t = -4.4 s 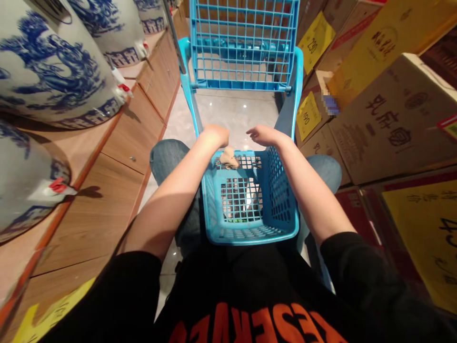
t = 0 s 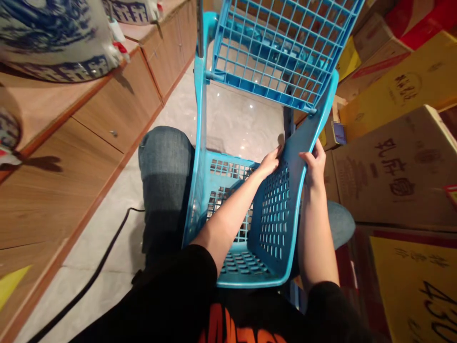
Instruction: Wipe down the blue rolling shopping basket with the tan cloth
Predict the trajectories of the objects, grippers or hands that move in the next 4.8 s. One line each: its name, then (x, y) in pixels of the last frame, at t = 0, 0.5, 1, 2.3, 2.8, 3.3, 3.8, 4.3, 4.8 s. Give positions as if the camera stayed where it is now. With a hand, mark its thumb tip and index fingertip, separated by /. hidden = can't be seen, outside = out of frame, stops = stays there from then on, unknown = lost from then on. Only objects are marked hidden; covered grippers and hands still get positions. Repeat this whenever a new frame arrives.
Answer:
tan cloth: (281, 143) (307, 124) hidden (283, 143) (266, 171) (283, 154) (307, 130) (319, 120) (322, 119)
left hand: (281, 161)/(287, 146) (296, 150)/(308, 130) unknown
right hand: (299, 153)/(303, 137) (299, 154)/(304, 136) (300, 154)/(303, 138) (299, 154)/(303, 138) (300, 155)/(304, 138) (298, 156)/(305, 138) (306, 150)/(304, 134) (306, 149)/(308, 129) (310, 152)/(315, 131)

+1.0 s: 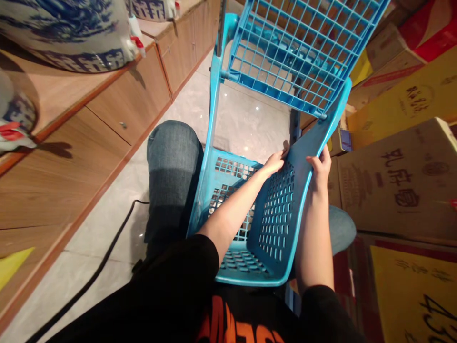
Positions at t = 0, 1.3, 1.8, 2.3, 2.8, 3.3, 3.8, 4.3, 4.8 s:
tan cloth: hidden (289, 146) (270, 172) (289, 157) (316, 135) (329, 125) (332, 125) (294, 147) (293, 148)
right hand: (307, 158)/(311, 142) (306, 157)/(311, 142) (307, 158)/(311, 142) (305, 159)/(313, 142) (313, 154)/(312, 138) (314, 153)/(317, 133) (317, 156)/(324, 135) (368, 66)/(349, 81) (382, 78)/(344, 75)

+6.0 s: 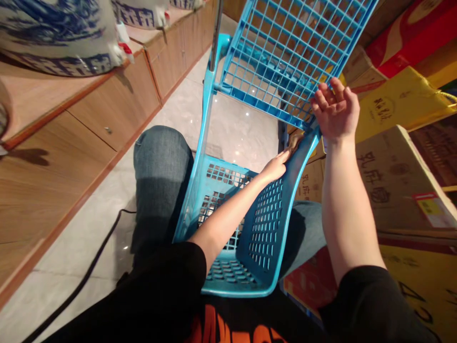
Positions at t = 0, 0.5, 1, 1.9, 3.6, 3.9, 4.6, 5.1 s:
tan cloth: (294, 141) (286, 153) (280, 158) (307, 146) hidden (247, 190) (262, 182) (299, 160)
left hand: (285, 164)/(298, 146) (285, 165)/(293, 150) (284, 158)/(284, 149) (301, 156)/(306, 145) unknown
right hand: (347, 89)/(340, 84) (346, 90)/(332, 84) (349, 92)/(339, 84) (357, 94)/(354, 82) (347, 94)/(338, 85) (349, 95)/(342, 84) stops

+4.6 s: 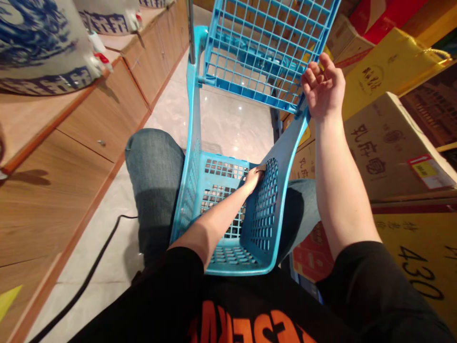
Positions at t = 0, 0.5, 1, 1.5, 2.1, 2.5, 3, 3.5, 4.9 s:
tan cloth: (258, 171) (291, 144) (291, 126) (297, 120) (298, 131) (302, 125) (296, 151) (304, 124) (298, 130)
left hand: (264, 171)/(269, 168) (286, 151)/(298, 133) (290, 136)/(282, 110) (297, 129)/(312, 106) (252, 119)/(264, 109) (259, 149)/(266, 152) (251, 157)/(256, 152) (246, 157)/(251, 150) (243, 152)/(246, 148)
right hand: (327, 68)/(324, 59) (327, 68)/(322, 58) (298, 83)/(288, 85) (308, 111)/(305, 97) (291, 132)/(288, 126) (293, 128)/(293, 127) (285, 152)/(288, 152) (296, 125)/(297, 123) (290, 132)/(291, 131)

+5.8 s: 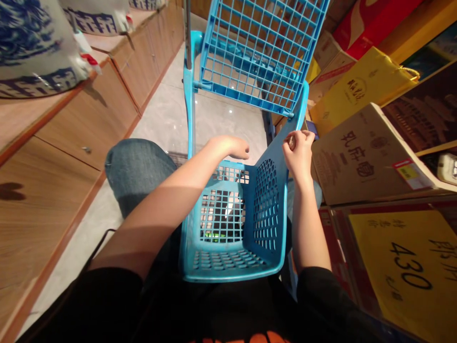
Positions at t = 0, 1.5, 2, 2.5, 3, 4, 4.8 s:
tan cloth: (291, 143) (290, 141) (291, 143) (292, 136) (285, 173) stops
right hand: (287, 144)/(285, 139) (283, 147)/(293, 118) (284, 147)/(292, 122) (284, 141)/(297, 114) (281, 176)/(285, 148) (280, 175)/(283, 147) (280, 175)/(272, 153)

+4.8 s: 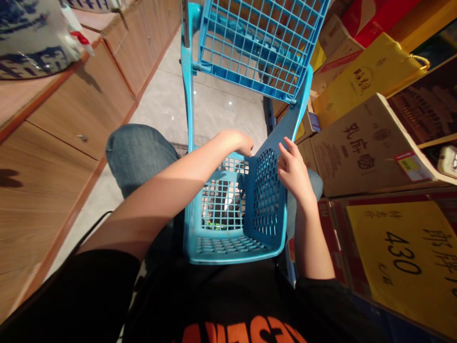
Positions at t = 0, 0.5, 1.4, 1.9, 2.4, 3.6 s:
tan cloth: (282, 164) (281, 167) (278, 173) hidden hidden (200, 155)
blue rolling shopping basket: (239, 164) (237, 163) (238, 164) (236, 164) (234, 164) (227, 164)
left hand: (249, 158)/(251, 154) (244, 157)/(248, 152) (248, 160)/(252, 155) (247, 157)/(248, 153) (246, 157)/(247, 153) (218, 94)/(223, 96)
right hand: (281, 166)/(273, 144) (276, 167)/(265, 162) (278, 171)/(264, 167) (275, 159)/(266, 157) (274, 192)/(264, 194) (195, 166)/(191, 157)

